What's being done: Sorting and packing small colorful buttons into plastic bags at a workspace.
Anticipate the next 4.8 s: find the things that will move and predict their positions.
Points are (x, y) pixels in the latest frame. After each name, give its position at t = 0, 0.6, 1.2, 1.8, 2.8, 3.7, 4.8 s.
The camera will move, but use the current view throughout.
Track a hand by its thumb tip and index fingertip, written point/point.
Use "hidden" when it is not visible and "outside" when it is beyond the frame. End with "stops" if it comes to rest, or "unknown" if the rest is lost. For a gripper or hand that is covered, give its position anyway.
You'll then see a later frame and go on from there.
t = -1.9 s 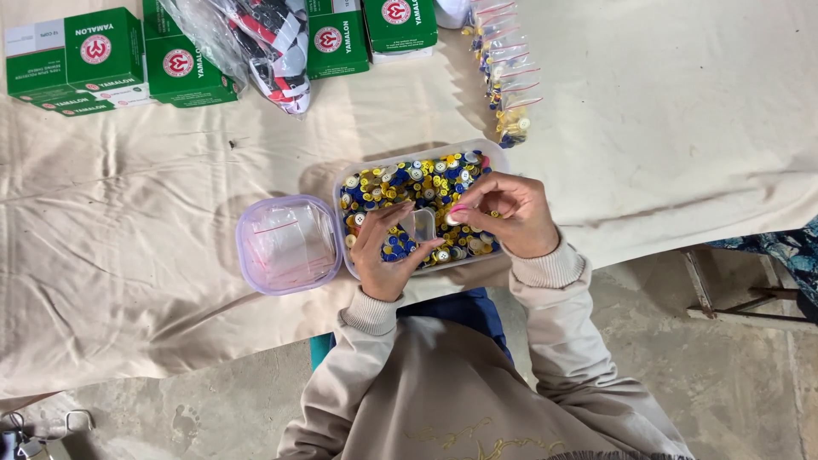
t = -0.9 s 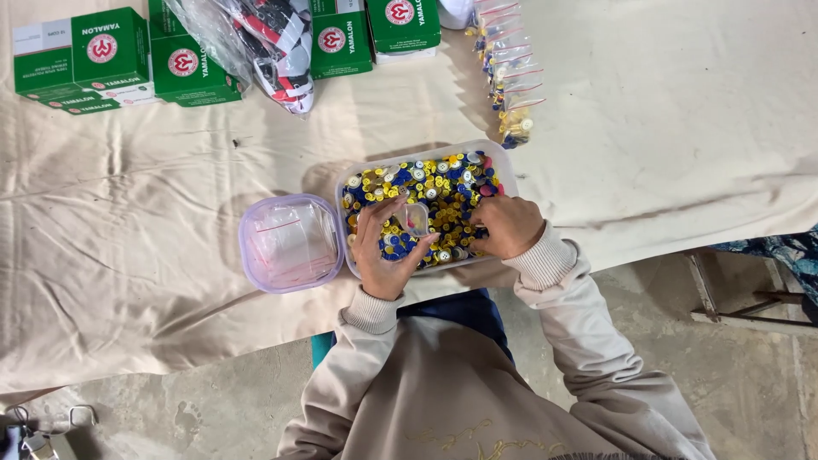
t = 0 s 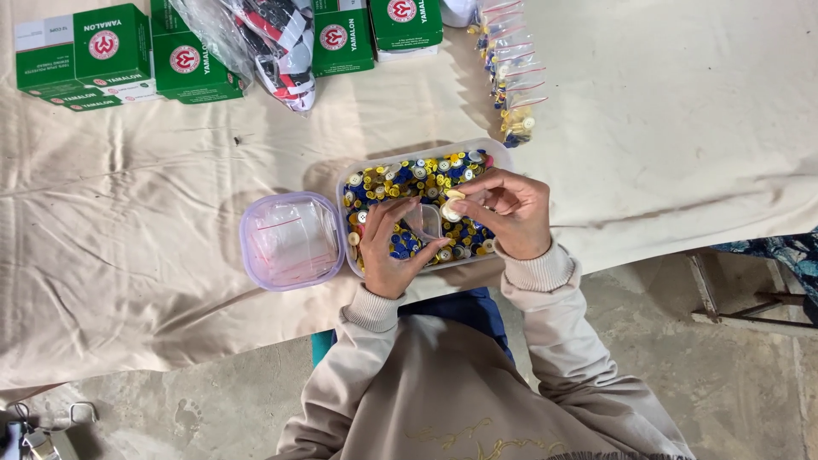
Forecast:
pinch of cream buttons: (452, 207) (435, 215) (434, 212) (434, 213) hidden hidden hidden
right hand: (452, 204)/(459, 191) (435, 212)/(440, 200) (432, 210)/(440, 204) (438, 208)/(440, 203) (457, 239)/(454, 225) (441, 222)/(434, 207) (428, 215)/(426, 208)

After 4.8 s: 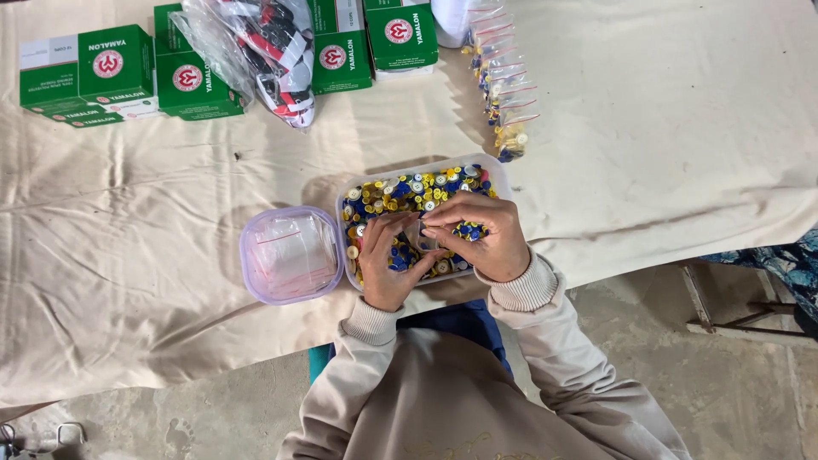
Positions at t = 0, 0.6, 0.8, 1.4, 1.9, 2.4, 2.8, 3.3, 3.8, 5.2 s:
left hand: (436, 245)/(416, 217) (435, 244)/(414, 216) (435, 243)/(415, 215) (441, 246)/(414, 216) (442, 245)/(416, 217) (443, 245)/(422, 218) (437, 231)/(418, 219) (436, 234)/(416, 217) (437, 237)/(412, 216) (452, 235)/(428, 210)
right hand: (425, 228)/(424, 222) (420, 224)/(416, 220) (424, 224)/(418, 221) (447, 239)/(448, 230) (458, 217)/(454, 214) (429, 218)/(433, 211) (427, 217)/(429, 213) (430, 218)/(429, 211) (450, 226)/(449, 213) (447, 224)/(447, 215)

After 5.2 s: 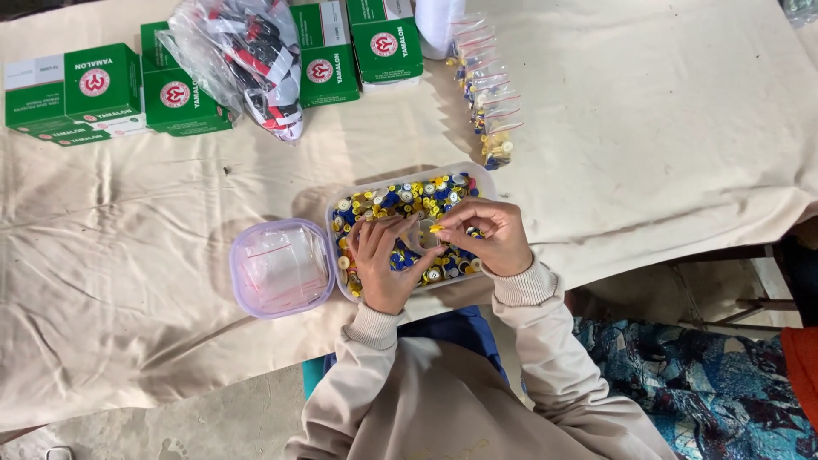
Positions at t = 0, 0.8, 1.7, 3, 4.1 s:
small clear zip bag with buttons: (423, 236) (416, 233) (417, 236) (408, 229) (422, 234)
left hand: (441, 242)/(416, 218) (434, 239)/(411, 216) (435, 243)/(411, 220) (421, 234)/(403, 214) (438, 242)/(417, 218)
right hand: (435, 232)/(435, 222) (472, 227)/(471, 219) (453, 226)/(454, 225) (462, 202)/(459, 192) (443, 235)/(439, 215)

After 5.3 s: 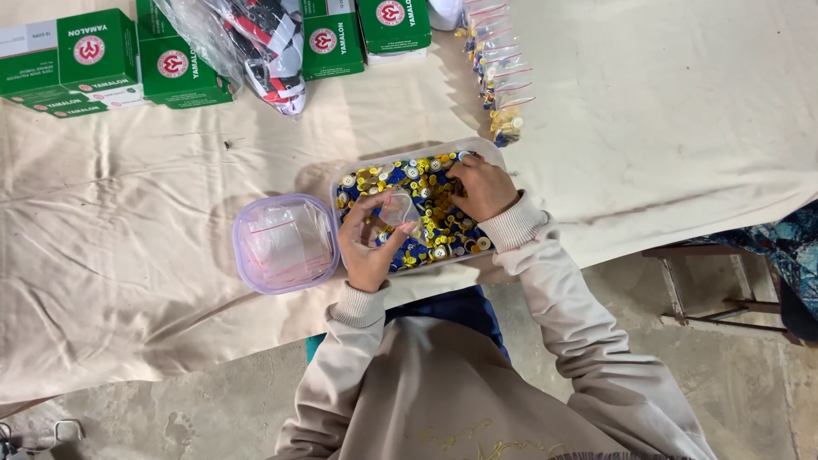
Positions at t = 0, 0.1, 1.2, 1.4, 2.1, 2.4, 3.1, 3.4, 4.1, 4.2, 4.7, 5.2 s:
small clear zip bag with buttons: (400, 213) (401, 212) (413, 215) stops
left hand: (412, 221)/(391, 193) (418, 222)/(395, 195) (432, 224)/(408, 197) stops
right hand: (453, 194)/(450, 176) (454, 193)/(451, 182) (428, 211)/(423, 192) (432, 202)/(430, 180) (444, 195)/(443, 187) (443, 188)/(443, 177) (426, 216)/(424, 198) (426, 212)/(425, 196) (425, 214)/(426, 198) (424, 213)/(424, 197) (425, 215)/(423, 175) (442, 206)/(445, 196)

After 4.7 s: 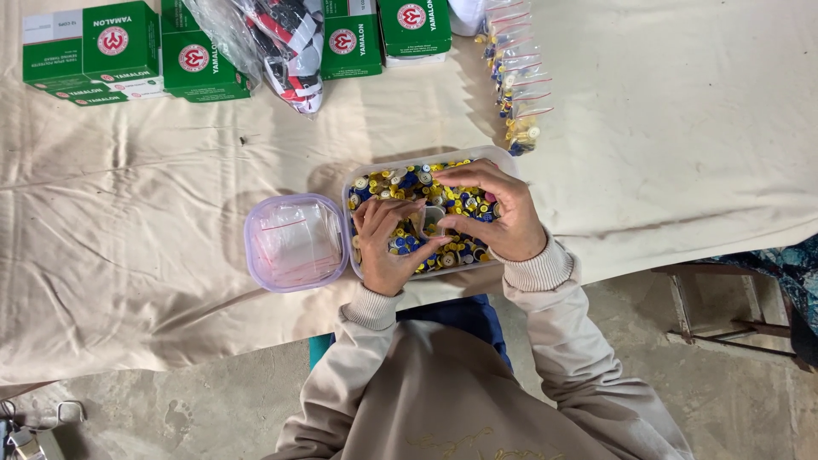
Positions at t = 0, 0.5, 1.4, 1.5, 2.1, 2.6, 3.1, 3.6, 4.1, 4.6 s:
small clear zip bag with buttons: (432, 221) (432, 221) (434, 222) (433, 223) (429, 221) (447, 219) (450, 222) (428, 208) (522, 186) (531, 145)
left hand: (442, 234)/(425, 204) (444, 234)/(423, 204) (446, 234)/(424, 202) (446, 234)/(423, 201) (448, 235)/(426, 200) (467, 231)/(473, 229) (456, 213)/(477, 211) (433, 201)/(448, 207) (414, 245)/(402, 194) (366, 280)/(323, 241)
right hand: (438, 222)/(438, 182) (453, 212)/(457, 202) (444, 222)/(448, 210) (441, 220)/(442, 210) (438, 228)/(429, 186) (455, 220)/(454, 181) (452, 198)/(452, 165) (447, 212)/(447, 164) (514, 207)/(520, 188) (533, 162)/(545, 144)

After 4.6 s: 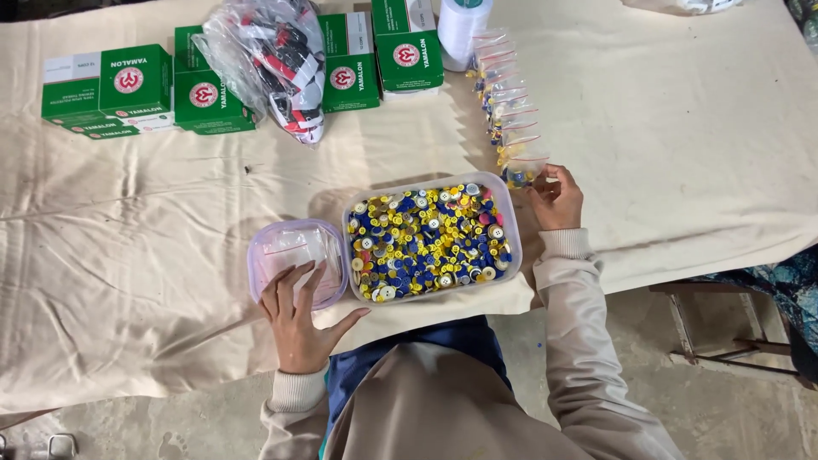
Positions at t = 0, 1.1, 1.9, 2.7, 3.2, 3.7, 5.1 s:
empty clear zip bag: hidden (300, 272) (408, 247) (423, 247) (413, 234) (412, 243) (423, 265)
left hand: (366, 305)/(324, 268) (308, 290)/(302, 292) (392, 246)/(347, 221) (436, 268)/(412, 248) (417, 258)/(416, 269) (431, 270)/(428, 264) (422, 257)/(422, 235)
right hand: (525, 187)/(536, 170) (532, 178)/(537, 171) (435, 250)/(440, 258) (430, 259)/(432, 255) (445, 243)/(428, 255) (433, 247)/(438, 248) (426, 271)/(432, 258)

